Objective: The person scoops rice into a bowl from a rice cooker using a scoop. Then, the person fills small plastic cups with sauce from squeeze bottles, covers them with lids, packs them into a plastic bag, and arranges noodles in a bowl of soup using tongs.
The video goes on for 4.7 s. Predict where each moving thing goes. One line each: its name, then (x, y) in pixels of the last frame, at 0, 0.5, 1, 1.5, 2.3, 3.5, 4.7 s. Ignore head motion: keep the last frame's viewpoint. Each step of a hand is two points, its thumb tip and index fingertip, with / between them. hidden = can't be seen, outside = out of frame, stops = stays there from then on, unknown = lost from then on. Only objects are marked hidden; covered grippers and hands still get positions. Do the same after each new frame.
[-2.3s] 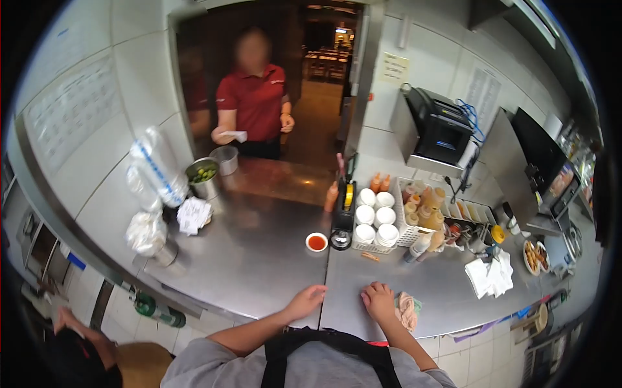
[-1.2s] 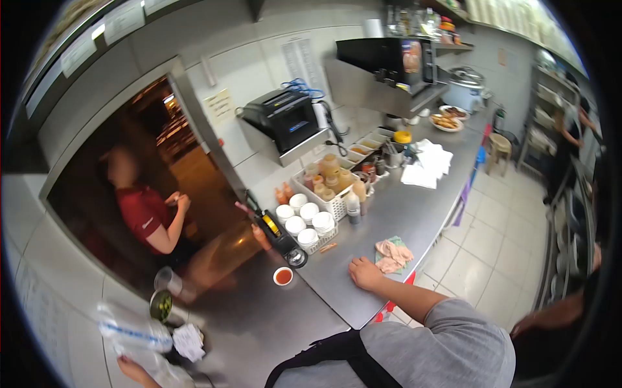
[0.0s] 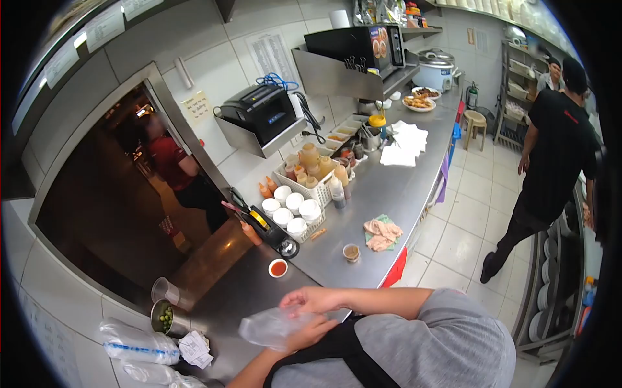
clear plastic bag: (270, 329) (341, 290) (326, 277) (315, 284) (328, 303) (297, 302) (301, 309)
small lidded plastic sauce cup: (351, 253) (351, 253) (351, 253) (351, 253) (351, 253) (304, 302) (301, 308)
left hand: (322, 333)/(335, 322) (330, 288)/(327, 284) (316, 280)/(312, 277) (308, 284)/(298, 273) (315, 303)/(321, 301) (267, 345)/(252, 330) (325, 339)/(322, 335)
right hand: (291, 310)/(283, 308) (334, 280)/(332, 273) (337, 280)/(336, 281) (335, 298)/(329, 290) (344, 297)/(330, 285) (310, 312)/(297, 304) (366, 286)/(354, 277)

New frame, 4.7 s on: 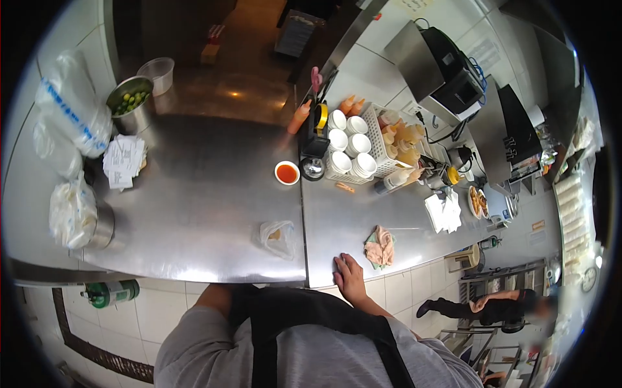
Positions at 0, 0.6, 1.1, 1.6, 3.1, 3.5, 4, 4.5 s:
small lidded plastic sauce cup: hidden hidden hidden hidden hidden hidden (260, 292) (261, 261)
large squeeze bottle of brown sauce: (412, 134) (412, 134) (412, 134) (416, 132) (356, 235) (341, 239) (319, 273) (354, 251)
left hand: (241, 265)/(240, 258) (237, 257)/(237, 249) (239, 246)/(238, 237) (246, 238)/(245, 228) (267, 257)/(265, 249) (264, 293)/(256, 288) (272, 304)/(244, 264) (272, 278)/(256, 222)
right hand: (335, 274)/(337, 258) (338, 272)/(341, 256) (412, 144)/(428, 142) (412, 133)/(425, 127) (344, 242)/(350, 228) (344, 249)/(350, 226) (362, 248)/(326, 243) (393, 245)/(373, 224)

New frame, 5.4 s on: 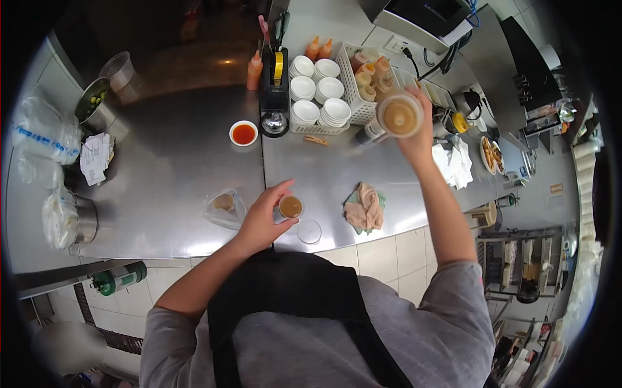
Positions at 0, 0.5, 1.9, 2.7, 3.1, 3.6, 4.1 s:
clear plastic bag: (225, 208) (225, 208) (225, 208) (225, 208) (213, 197) (216, 208) (198, 214)
small lidded plastic sauce cup: (290, 207) (287, 200) (288, 200) (292, 209) (216, 205) hidden hidden
large squeeze bottle of brown sauce: (399, 115) (390, 93) stops
left hand: (295, 220)/(289, 180) (290, 211)/(288, 181) (285, 200)/(286, 188) (283, 222)/(283, 208) (213, 217)/(214, 187) (211, 218)/(224, 184) (226, 243)/(233, 215)
right hand: (388, 119)/(408, 89) (386, 82)/(382, 76) (291, 206)/(291, 189) (291, 216)/(298, 191) (226, 219)/(221, 204) (220, 232)/(218, 203) (215, 234)/(212, 220)

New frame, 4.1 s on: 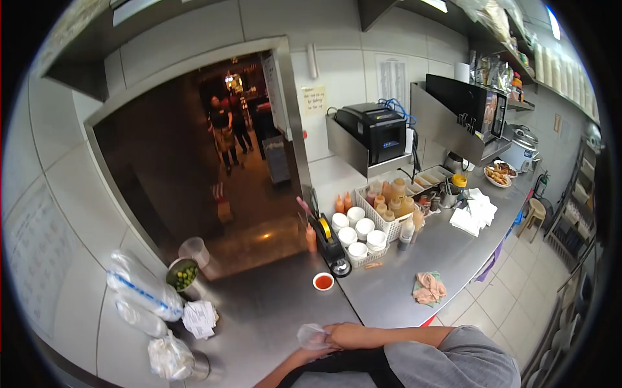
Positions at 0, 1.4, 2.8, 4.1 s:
clear plastic bag: (313, 337) hidden (341, 303) (385, 235)
left hand: (339, 349)/(338, 331) (351, 336)/(351, 329) (341, 296)/(339, 295) (371, 206)/(364, 197)
right hand: (331, 343)/(326, 336) (351, 339)/(349, 337) (344, 307)/(345, 304) (400, 227)/(372, 230)

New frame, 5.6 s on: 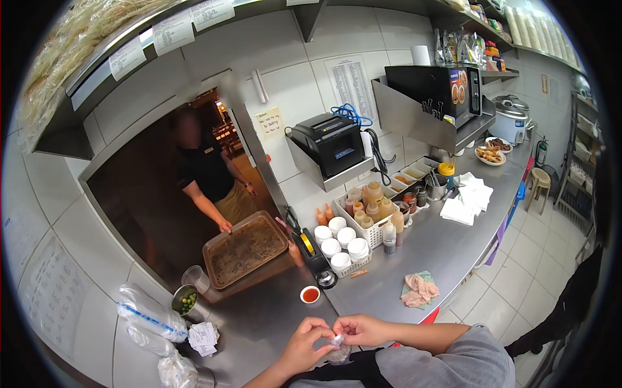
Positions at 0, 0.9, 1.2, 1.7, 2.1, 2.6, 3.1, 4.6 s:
clear plastic bag: (337, 350) (345, 351) (352, 352) (352, 349) (349, 341) (374, 279) (366, 282) (366, 282)
white bowl of noodle soup on a saucer: hidden (233, 366) (233, 366) (233, 366) (233, 366) (233, 366) (235, 365) (442, 239)
left hand: (336, 346)/(333, 337) (342, 335)/(342, 332) (349, 339)/(351, 335) (352, 342)/(347, 339) (346, 339)/(341, 335) (214, 359)/(205, 355) (209, 373)/(214, 368) (418, 241)/(413, 239)
right hand: (337, 345)/(336, 341) (352, 341)/(349, 334) (357, 341)/(354, 336) (353, 331)/(354, 332) (343, 354)/(336, 331) (372, 277)/(377, 272) (253, 345)/(257, 349) (462, 221)/(454, 234)

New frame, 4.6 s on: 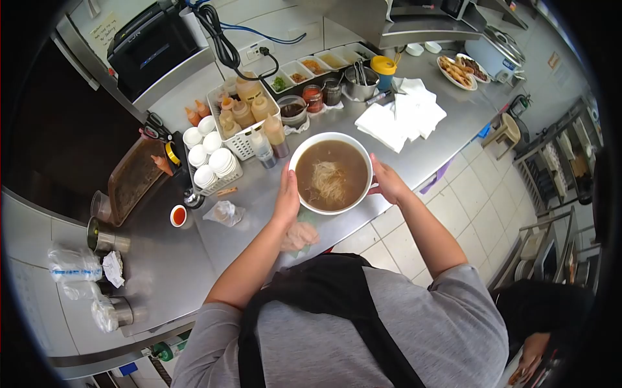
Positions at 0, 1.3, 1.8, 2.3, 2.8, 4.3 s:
metal tongs: hidden hidden (383, 98) (348, 157) (354, 168) (352, 154)
right hand: (372, 154)/(359, 164) (381, 67)/(389, 65) (389, 114)/(390, 112) (358, 162)/(362, 155) (366, 171)/(369, 163) (371, 154)/(375, 151)

